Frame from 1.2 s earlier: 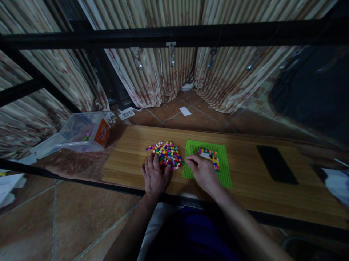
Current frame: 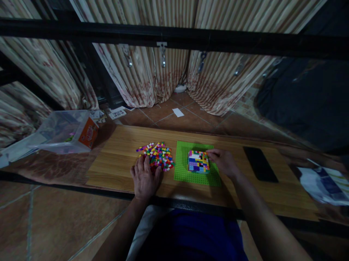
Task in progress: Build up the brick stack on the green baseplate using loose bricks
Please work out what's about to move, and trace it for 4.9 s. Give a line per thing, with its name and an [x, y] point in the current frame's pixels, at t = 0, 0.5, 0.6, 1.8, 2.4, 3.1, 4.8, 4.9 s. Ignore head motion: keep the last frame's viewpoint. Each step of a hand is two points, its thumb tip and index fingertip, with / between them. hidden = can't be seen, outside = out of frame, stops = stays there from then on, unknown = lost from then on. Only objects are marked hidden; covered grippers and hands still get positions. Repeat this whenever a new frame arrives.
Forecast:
left hand: [159, 167]/[149, 156] [159, 167]/[149, 156] [159, 167]/[149, 156] [190, 173]/[188, 153] [190, 173]/[189, 152] [193, 173]/[190, 153] unknown
right hand: [208, 153]/[205, 153] [205, 153]/[203, 152] [205, 153]/[202, 152] [205, 152]/[201, 152] [205, 152]/[202, 152] [212, 152]/[210, 151] [175, 157]/[173, 160] [175, 159]/[173, 160]

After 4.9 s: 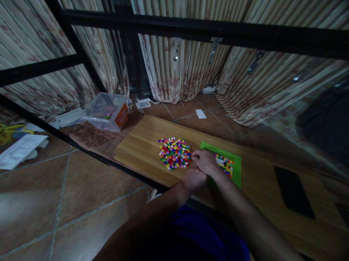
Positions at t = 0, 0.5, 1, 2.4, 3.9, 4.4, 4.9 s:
small blue brick: hidden [191, 156] [239, 166] [232, 159] hidden hidden hidden
left hand: [206, 176]/[210, 171] [206, 175]/[209, 169] [210, 174]/[212, 162] [211, 175]/[213, 163] unknown
right hand: [194, 157]/[190, 158] [193, 156]/[191, 157] [240, 169]/[235, 165] [234, 159]/[232, 160] [193, 156]/[191, 156] [181, 156]/[183, 157] [198, 158]/[196, 158]

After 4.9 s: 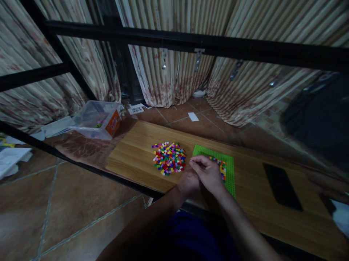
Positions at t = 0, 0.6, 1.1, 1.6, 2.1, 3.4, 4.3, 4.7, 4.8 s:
small orange brick: [190, 161] [231, 167] [226, 164] [228, 162] hidden hidden hidden hidden hidden
small white brick: hidden hidden hidden hidden hidden hidden hidden [187, 155] [198, 159]
right hand: [191, 162]/[190, 162] [231, 168]/[231, 167] [226, 165]/[227, 164] [231, 161]/[228, 162] [227, 160]/[224, 162] [192, 156]/[189, 155] [178, 153]/[176, 155] [189, 157]/[186, 155] [200, 161]/[197, 159]

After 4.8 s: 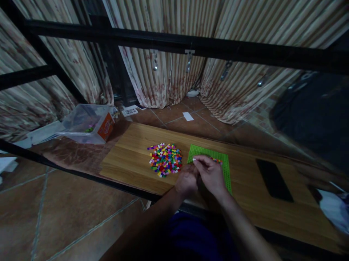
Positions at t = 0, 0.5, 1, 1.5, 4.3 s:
small white brick: [194, 159] [217, 164] [214, 164] hidden hidden
right hand: [196, 161]/[193, 159] [218, 163]/[214, 162] [216, 163]/[213, 163] [218, 166]/[214, 163] [183, 159]/[179, 160]

